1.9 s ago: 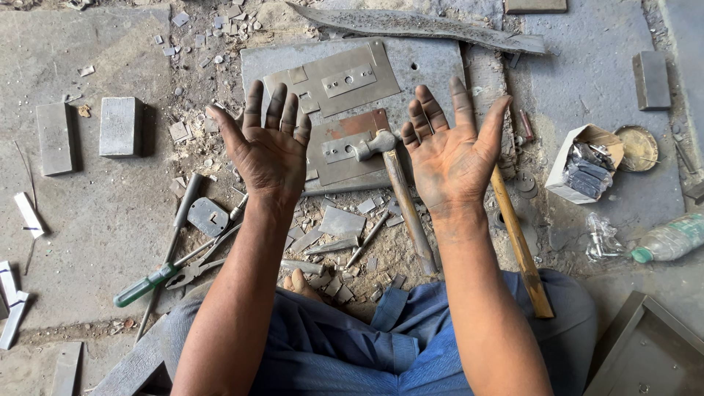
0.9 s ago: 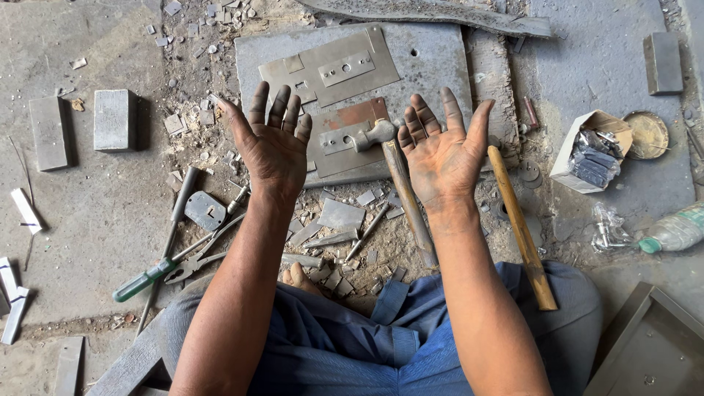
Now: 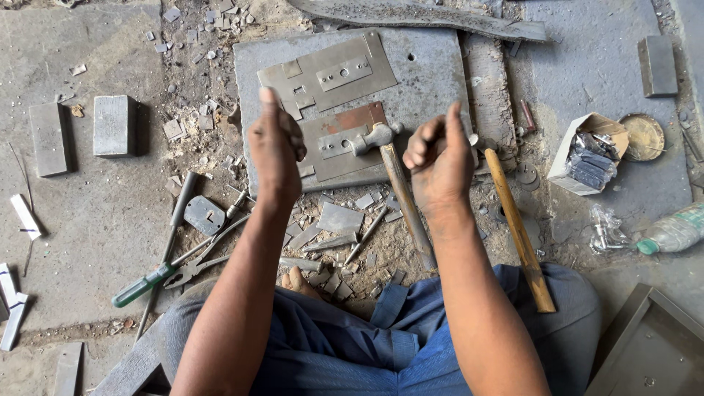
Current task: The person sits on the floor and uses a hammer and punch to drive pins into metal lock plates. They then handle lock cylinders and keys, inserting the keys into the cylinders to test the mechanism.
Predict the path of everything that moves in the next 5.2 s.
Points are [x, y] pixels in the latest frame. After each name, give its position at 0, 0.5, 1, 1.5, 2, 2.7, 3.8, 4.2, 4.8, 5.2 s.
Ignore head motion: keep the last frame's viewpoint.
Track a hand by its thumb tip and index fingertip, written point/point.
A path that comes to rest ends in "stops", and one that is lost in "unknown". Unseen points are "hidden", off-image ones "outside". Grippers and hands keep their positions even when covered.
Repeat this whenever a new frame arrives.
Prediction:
ball-peen hammer with grey worn handle: [400, 191] [400, 191] [400, 191] [400, 191] [400, 191] [400, 191] [400, 191] [400, 191] [385, 194] [321, 182]
metal lock plate with rusty corner: [339, 143] [339, 143] [339, 143] [339, 143] [339, 143] [339, 143] [339, 143] [339, 143] [315, 155] [324, 154]
left hand: [265, 95]/[282, 136] [348, 134]/[304, 84] [343, 132]/[295, 84] [319, 122]/[261, 80] [325, 130]/[271, 90] [361, 133]/[321, 86] [306, 107]/[309, 136] [297, 104]/[301, 111] [283, 156]/[262, 151] [281, 148]/[277, 144]
right hand: [456, 108]/[430, 136] [367, 142]/[416, 90] [379, 138]/[428, 91] [428, 131]/[489, 91] [422, 137]/[482, 97] [397, 143]/[460, 86] [430, 134]/[439, 141] [401, 160]/[431, 131] [384, 177]/[403, 153] [362, 176]/[356, 142]

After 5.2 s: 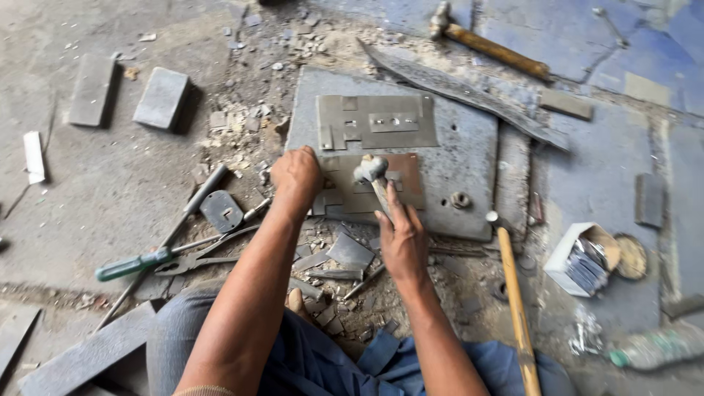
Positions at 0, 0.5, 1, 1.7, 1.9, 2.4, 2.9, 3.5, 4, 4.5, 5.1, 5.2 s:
ball-peen hammer with grey worn handle: [388, 211] [431, 297] [435, 307] stops
metal lock plate with rusty corner: [363, 185] [382, 169] [382, 140] [409, 193] [412, 204] stops
black lock with keys tied on: hidden hidden hidden hidden hidden [579, 262] [551, 287] [564, 255] [365, 141] [361, 151] [348, 169] [345, 174]
black lock body: hidden hidden hidden hidden hidden hidden [606, 237] [606, 237] [600, 239] [595, 240] [641, 244] [587, 233]
clear plastic wrapper: hidden hidden hidden hidden hidden hidden hidden hidden hidden [592, 241] [637, 241] [581, 230]
left hand: [309, 166]/[305, 161] [344, 188]/[303, 137] [315, 141]/[309, 140] [361, 141]/[346, 129] [370, 142]/[354, 126] [373, 150]/[364, 130] [377, 147]/[367, 127] [443, 196]/[436, 170] [380, 148]/[367, 130] [368, 162]/[353, 132] [397, 144]/[382, 126] [429, 160]/[422, 141]
right hand: [384, 215]/[390, 184] [398, 259]/[401, 242] [581, 240]/[589, 228] [599, 261]/[588, 249] [619, 254]/[615, 244] [581, 265]/[586, 264] [561, 302]/[562, 278] [557, 260]/[552, 241] [572, 231]/[584, 236] [568, 250]/[581, 256] [674, 261]/[644, 249] [635, 240]/[599, 223]

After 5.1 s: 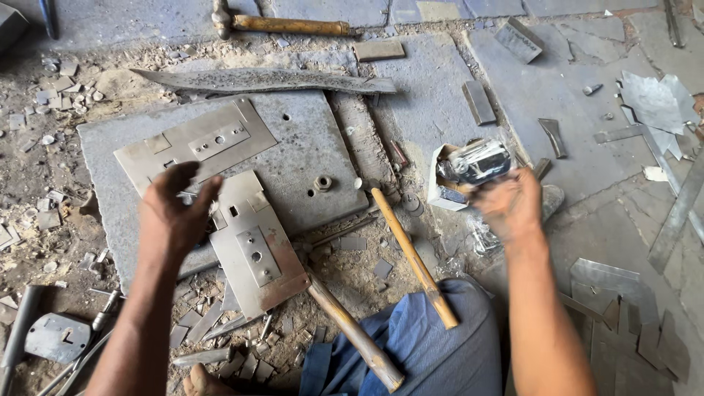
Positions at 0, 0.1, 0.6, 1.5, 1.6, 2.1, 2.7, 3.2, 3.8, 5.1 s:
black lock body: [482, 165] [434, 181] [238, 218] [226, 196] [226, 201] [255, 225] [239, 196] [160, 185] [157, 185] [237, 230]
small keys on a string: hidden hidden hidden hidden hidden [274, 237] [267, 213] [239, 225] [252, 230] [296, 204]
clear plastic wrapper: [480, 162] [432, 178] [249, 207] [282, 177] [288, 197] [144, 163] hidden hidden hidden hidden
left hand: [219, 184]/[197, 170] [257, 187]/[246, 167] [205, 191]/[264, 185] [244, 185]/[236, 177] [260, 197]/[251, 181] [105, 165]/[107, 158] [234, 180]/[256, 183] [149, 169]/[168, 155] [137, 170]/[167, 155] [251, 222]/[244, 194]
right hand: [510, 166]/[488, 166] [472, 168]/[443, 164] [262, 210]/[252, 200] [312, 150]/[312, 154] [322, 168]/[292, 178] [278, 186]/[253, 196] [260, 202]/[253, 187] [301, 206]/[303, 181] [230, 249]/[228, 231] [310, 188]/[317, 179]

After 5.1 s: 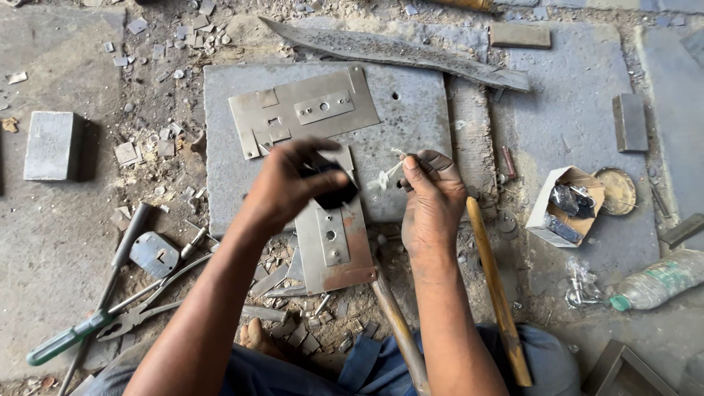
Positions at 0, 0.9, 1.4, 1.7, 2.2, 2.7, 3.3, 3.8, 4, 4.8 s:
small hammer with yellow handle: [495, 283] [495, 283] [488, 279] [484, 239] [422, 184] [432, 164] [440, 194] stops
black lock body: [333, 185] [362, 207] hidden hidden hidden hidden [362, 208] [258, 190] [320, 213] [408, 165]
small keys on a string: [391, 174] [415, 174] hidden hidden hidden hidden hidden hidden hidden hidden
left hand: [345, 180]/[343, 150] [381, 192]/[371, 202] [402, 147]/[399, 151] [363, 157]/[367, 157] [362, 153]/[366, 154] [361, 152]/[361, 155] [373, 197]/[362, 202] [274, 159]/[275, 171] [324, 175]/[318, 179] [356, 211]/[354, 214]
right hand: [410, 162]/[420, 154] [413, 177]/[418, 161] [460, 231]/[477, 211] [462, 218]/[476, 188] [416, 180]/[426, 147] [423, 181]/[434, 149] [389, 190]/[399, 167] [365, 208]/[367, 190] [332, 225]/[334, 194] [358, 217]/[361, 178]

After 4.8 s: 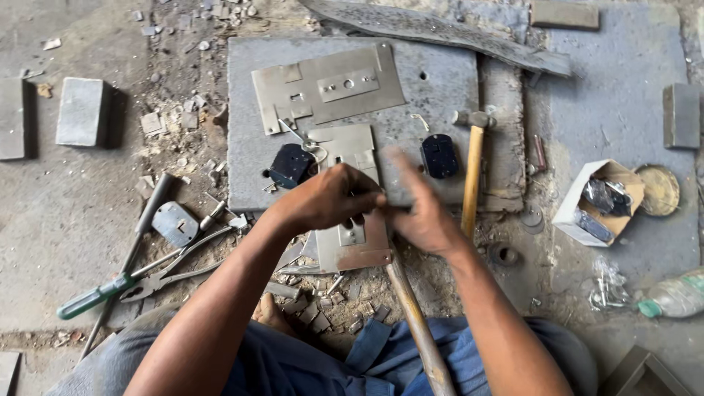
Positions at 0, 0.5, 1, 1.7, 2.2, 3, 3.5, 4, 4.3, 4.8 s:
small keys on a string: hidden [372, 171] [379, 190] [358, 154] [409, 183] [403, 178] [406, 179] [401, 204] [398, 206] hidden
left hand: [382, 200]/[381, 203] [364, 163]/[358, 172] [374, 171]/[371, 176] [346, 131]/[353, 128] [375, 147]/[388, 145] [396, 186]/[401, 171] [397, 189]/[404, 173] [402, 173]/[406, 202] [402, 181]/[402, 194] [389, 200]/[385, 187]
right hand: [384, 206]/[391, 166] [399, 187]/[396, 173] [382, 206]/[374, 208] [413, 198]/[402, 178] [423, 181]/[421, 170] [405, 190]/[411, 168] [411, 187]/[413, 177] [410, 198]/[409, 190] [407, 208]/[409, 196] [414, 196]/[408, 180]

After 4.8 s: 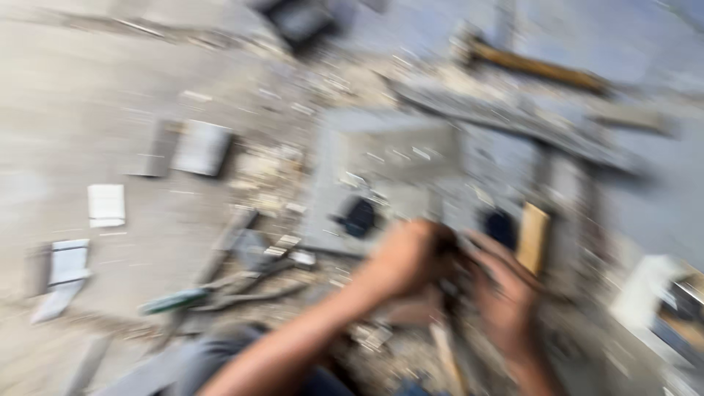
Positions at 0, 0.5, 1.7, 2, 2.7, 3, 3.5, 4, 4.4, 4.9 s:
black lock with keys tied on: [359, 217] [359, 217] [359, 217] [359, 217] [369, 214] [399, 219] [427, 253] [424, 220] [415, 260] [419, 290]
left hand: [450, 263]/[447, 251] [473, 256]/[471, 247] [464, 256]/[472, 241] [462, 257]/[457, 247] [370, 225]/[361, 200] [399, 238]/[406, 205] [420, 252]/[448, 218] [410, 212]/[436, 188] [439, 252]/[455, 224] [458, 301]/[463, 291]
right hand: [476, 263]/[471, 247] [492, 246]/[489, 240] [481, 254]/[474, 250] [469, 256]/[462, 250] [495, 235]/[505, 216] [444, 256]/[465, 223] [432, 281]/[429, 275] [458, 267]/[466, 243] [493, 253]/[498, 246] [493, 256]/[493, 247]

